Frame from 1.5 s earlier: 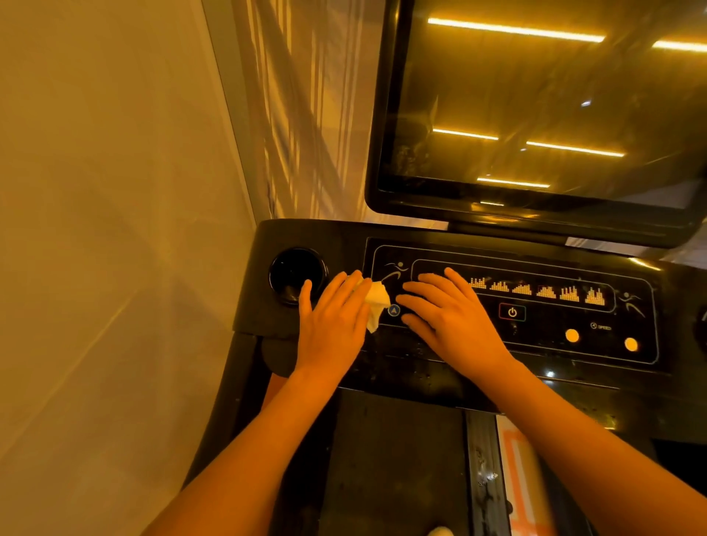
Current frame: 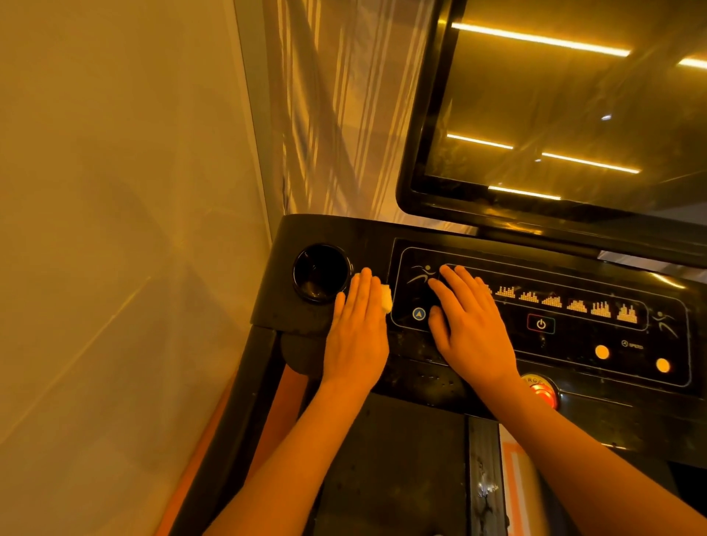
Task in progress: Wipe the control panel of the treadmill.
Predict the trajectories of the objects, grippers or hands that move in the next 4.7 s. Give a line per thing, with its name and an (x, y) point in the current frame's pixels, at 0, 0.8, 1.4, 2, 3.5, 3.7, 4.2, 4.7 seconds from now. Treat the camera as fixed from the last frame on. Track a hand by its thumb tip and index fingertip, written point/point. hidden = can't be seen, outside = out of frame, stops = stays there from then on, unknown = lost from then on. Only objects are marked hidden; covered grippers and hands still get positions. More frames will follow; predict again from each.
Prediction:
small yellow cloth: (384, 297) (382, 248) (356, 232) (314, 221) (292, 246) (291, 245) (287, 264) (282, 283)
left hand: (374, 314)/(368, 274) (374, 261)/(367, 218) (350, 238)/(340, 204) (303, 222)/(309, 197) (291, 243)/(289, 220) (289, 244)/(288, 219) (287, 267)/(286, 239) (280, 285)/(280, 256)

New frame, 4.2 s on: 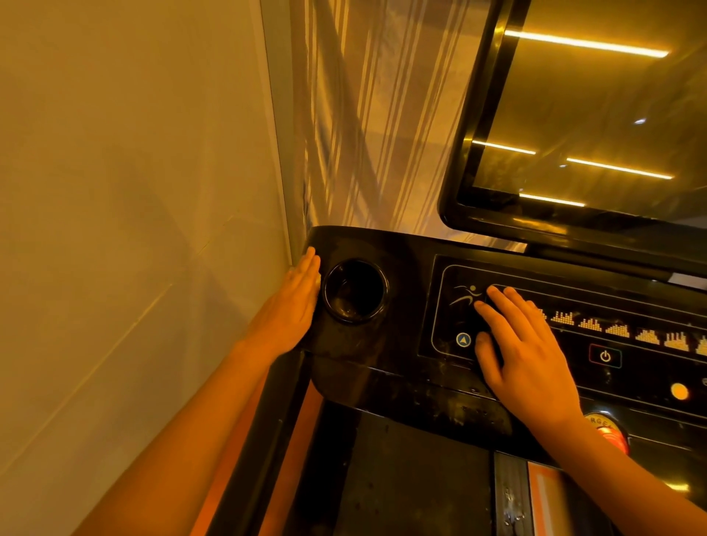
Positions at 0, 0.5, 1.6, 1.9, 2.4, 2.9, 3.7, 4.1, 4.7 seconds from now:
small yellow cloth: (317, 279) (312, 300) (308, 328) (311, 324) (327, 268) (350, 240) (388, 236) hidden hidden
left hand: (318, 283)/(317, 252) (310, 302)/(310, 270) (308, 330)/(306, 297) (310, 327)/(309, 294) (326, 269)/(327, 239) (350, 242)/(365, 212) (394, 240)/(397, 205) (421, 278)/(400, 232) (438, 305)/(410, 263)

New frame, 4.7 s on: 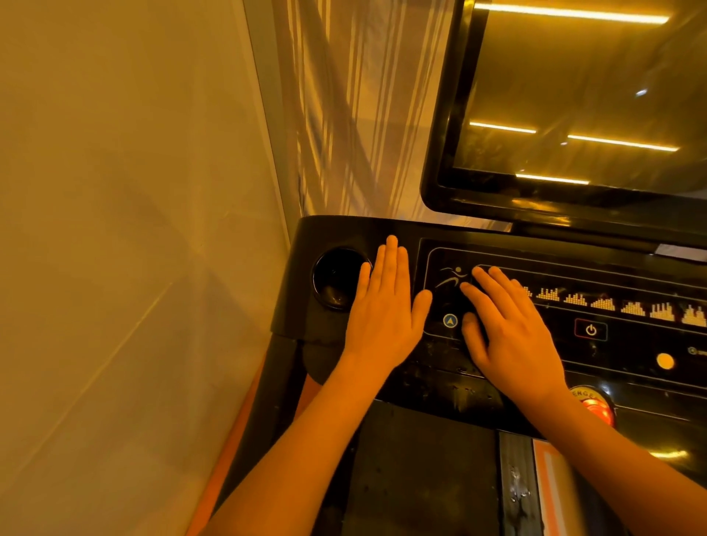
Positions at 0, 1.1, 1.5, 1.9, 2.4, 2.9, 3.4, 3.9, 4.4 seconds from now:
left hand: (424, 288)/(395, 248) (386, 360)/(369, 318) (366, 358)/(324, 329) (359, 331)/(308, 319) (386, 321)/(326, 311) (376, 320)/(317, 309) (417, 364)/(398, 334) (421, 346)/(410, 308) (429, 297)/(417, 261)

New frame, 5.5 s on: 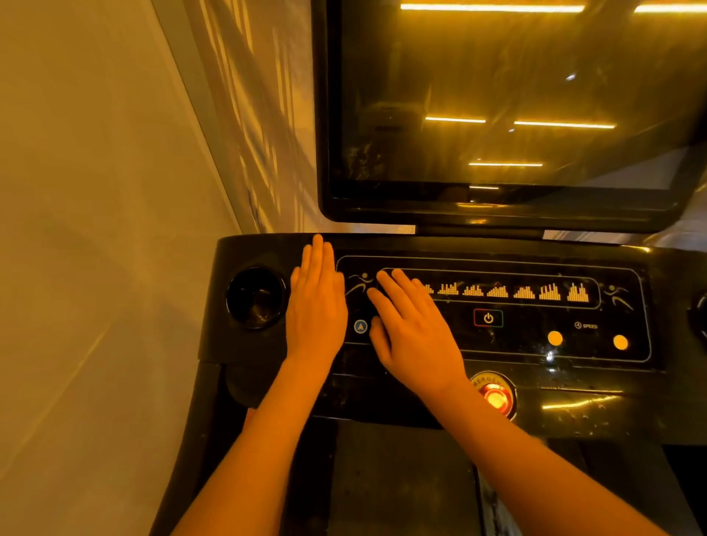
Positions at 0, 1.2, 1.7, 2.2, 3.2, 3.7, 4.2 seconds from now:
left hand: (335, 273)/(322, 242) (342, 298)/(336, 265) (337, 329)/(332, 294) (330, 274)/(321, 240) (336, 360)/(325, 325) (310, 375)/(288, 338) (264, 376)/(240, 347)

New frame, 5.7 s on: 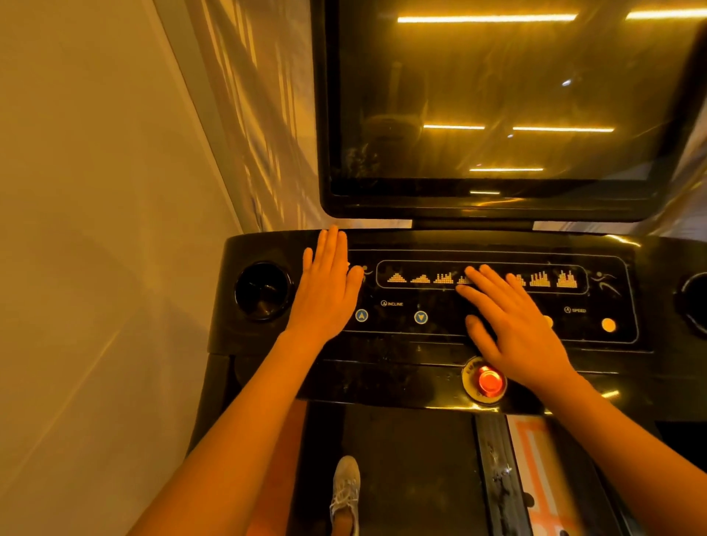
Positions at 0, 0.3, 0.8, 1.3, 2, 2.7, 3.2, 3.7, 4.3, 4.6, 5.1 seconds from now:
small yellow cloth: (348, 266) (344, 258) (363, 256) (370, 251) (367, 268) (365, 295) (362, 357) (373, 386) (387, 323) (391, 246) (391, 246)
left hand: (354, 263)/(339, 230) (344, 271)/(335, 236) (361, 275)/(352, 235) (363, 266)/(359, 229) (366, 289)/(354, 251) (361, 320)/(355, 280) (356, 383)/(351, 342) (368, 412)/(362, 369) (383, 342)/(377, 302) (386, 263)/(381, 226) (385, 266)/(379, 230)

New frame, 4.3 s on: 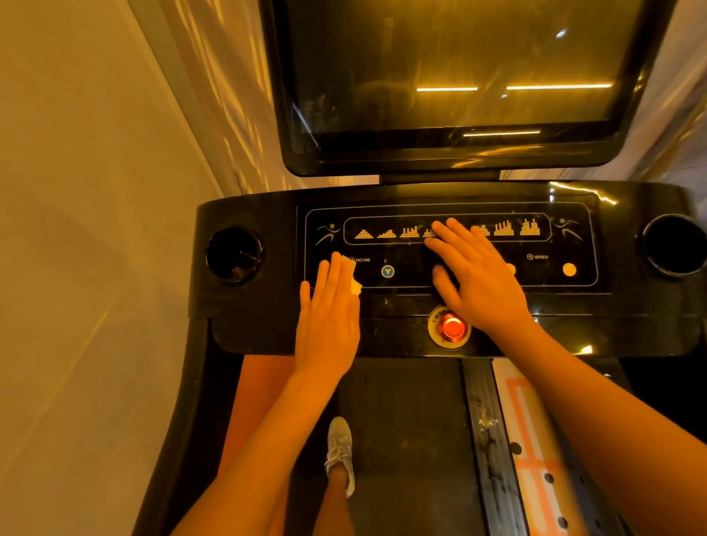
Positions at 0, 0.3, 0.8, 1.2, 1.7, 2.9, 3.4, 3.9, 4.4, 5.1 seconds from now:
small yellow cloth: (353, 279) (357, 204) (358, 204) (355, 298) (362, 313) (371, 223) (369, 231) (373, 251) (382, 278) (394, 269)
left hand: (351, 297)/(343, 258) (354, 221)/(347, 184) (353, 224)/(345, 188) (352, 318)/(343, 278) (357, 332)/(349, 292) (368, 240)/(358, 202) (365, 248)/(357, 213) (370, 275)/(360, 234) (377, 301)/(369, 262) (390, 288)/(384, 247)

